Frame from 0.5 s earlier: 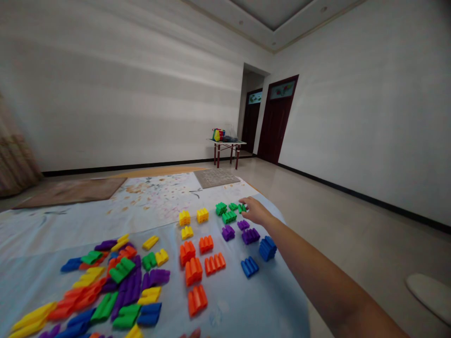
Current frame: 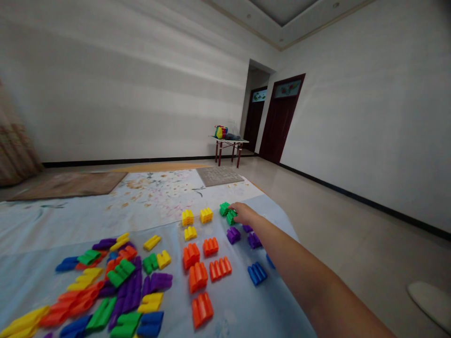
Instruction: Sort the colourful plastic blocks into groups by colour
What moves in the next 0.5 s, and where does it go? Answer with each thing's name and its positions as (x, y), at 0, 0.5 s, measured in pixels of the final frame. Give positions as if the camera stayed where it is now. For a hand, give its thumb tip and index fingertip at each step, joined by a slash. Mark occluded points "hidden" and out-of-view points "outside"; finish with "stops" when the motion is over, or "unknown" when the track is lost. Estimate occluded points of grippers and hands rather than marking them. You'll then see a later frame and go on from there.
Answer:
right hand: (237, 220)/(227, 211) (226, 223)/(217, 214)

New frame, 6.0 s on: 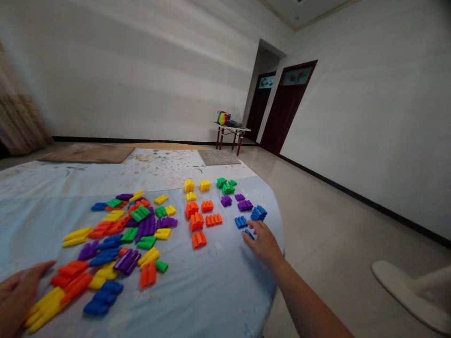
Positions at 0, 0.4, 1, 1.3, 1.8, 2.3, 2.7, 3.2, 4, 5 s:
blue three-tube block: (104, 298) (104, 298) (104, 298) (109, 307) (127, 315) (169, 286) (182, 266) (184, 245) (189, 258) (241, 220)
yellow three-tube block: (104, 275) (104, 275) (104, 275) (99, 291) (101, 320) (151, 315) (163, 283) (156, 261) (139, 249) (142, 249)
right hand: (245, 233)/(245, 224) (190, 254)/(186, 249) (115, 309)/(118, 281) (101, 332)/(105, 300) outside/(132, 301) (181, 296)/(160, 283) (190, 279)/(176, 257) (189, 260)/(185, 233) (198, 268)/(187, 245) (246, 221)/(233, 213)

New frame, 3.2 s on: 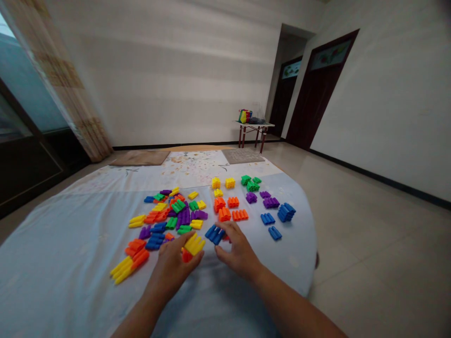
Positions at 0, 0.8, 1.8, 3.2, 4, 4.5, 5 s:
blue three-tube block: (215, 234) (220, 245) (267, 216) stops
yellow three-tube block: (194, 245) (180, 234) (182, 234) (222, 253) (240, 188) (229, 181) (229, 181)
left hand: (201, 251)/(193, 233) (182, 237)/(179, 226) (183, 238)/(180, 225) (186, 244)/(188, 238) (184, 241)/(185, 237) unknown
right hand: (220, 247)/(216, 223) (229, 255)/(218, 234) (273, 217)/(259, 209) (225, 262)/(216, 246) (245, 193)/(238, 184) (236, 181)/(228, 176) (236, 179)/(228, 172)

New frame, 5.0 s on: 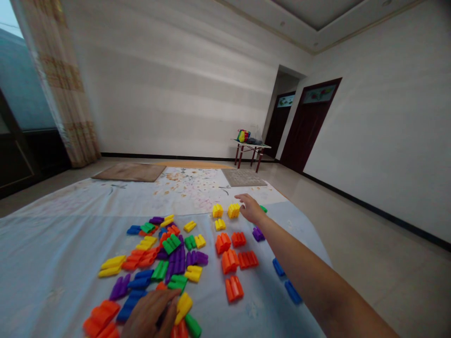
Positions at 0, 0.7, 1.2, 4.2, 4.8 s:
purple three-tube block: hidden (157, 323) (154, 326) (270, 247) (269, 250)
yellow two-tube block: (183, 307) (186, 317) (188, 323) (194, 320) (194, 320)
left hand: (180, 301)/(181, 291) (155, 298)/(159, 286) (146, 301)/(147, 291) unknown
right hand: (245, 208)/(235, 198) outside/(174, 318) outside/(178, 320) (271, 249)/(264, 247) (210, 265)/(202, 259)

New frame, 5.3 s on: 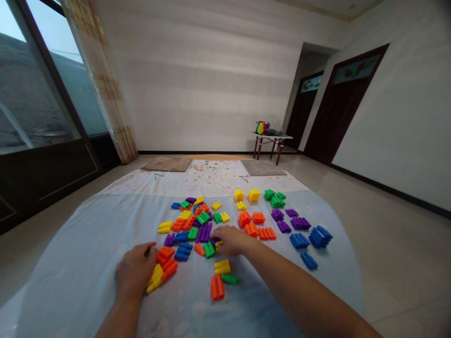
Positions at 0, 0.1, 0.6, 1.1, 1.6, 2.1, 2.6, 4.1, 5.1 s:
purple ridged block: (216, 240) (218, 244) (206, 246) (218, 250) hidden hidden hidden (229, 241) (229, 241)
green two-tube block: (209, 249) (208, 251) (207, 259) (211, 268) stops
long purple pointed block: (204, 233) (204, 233) (199, 240) (206, 249) (206, 249) (213, 245) stops
orange single pointed peg: (199, 250) (197, 251) (195, 259) (190, 298) stops
small purple block: (190, 200) (190, 200) (190, 200) (190, 200) (190, 200) (192, 200) (198, 218) hidden hidden
yellow three-prong pointed block: (154, 278) (154, 278) (154, 278) (154, 278) (154, 278) (154, 278) (154, 278) (154, 278) (197, 240)
orange three-tube block: (168, 269) (168, 269) (168, 269) (168, 269) (168, 269) (168, 269) (168, 269) (190, 273) (217, 254)
left hand: (153, 247)/(155, 245) (154, 246)/(156, 245) (166, 246)/(168, 245) (171, 245)/(173, 244) (171, 241)/(172, 238) (192, 202)/(193, 198) (192, 220)/(195, 219) (159, 241)/(165, 237) (202, 239)/(203, 243)
right hand: (219, 248)/(210, 241) (217, 251)/(209, 244) (204, 254)/(198, 248) (217, 255)/(209, 248) (219, 263)/(210, 253) (216, 263)/(210, 252) (220, 262)/(211, 253) (200, 280)/(189, 271) (221, 247)/(215, 248)

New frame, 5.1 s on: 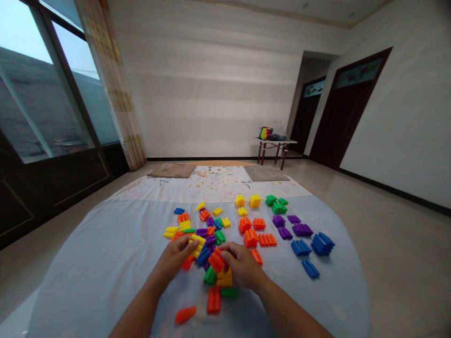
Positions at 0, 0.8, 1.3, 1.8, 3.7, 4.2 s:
yellow two-tube block: (224, 280) (224, 280) (224, 280) (224, 280) (257, 207) (252, 208)
orange three-tube block: (217, 260) (221, 265) (241, 253) (256, 254) (254, 258) (254, 258)
left hand: (201, 243)/(204, 248) (163, 245)/(165, 244) stops
right hand: (220, 252)/(215, 253) (219, 272)/(218, 261) (238, 261)/(240, 252) (255, 254)/(258, 250) (258, 210)/(259, 207) (253, 212)/(255, 210)

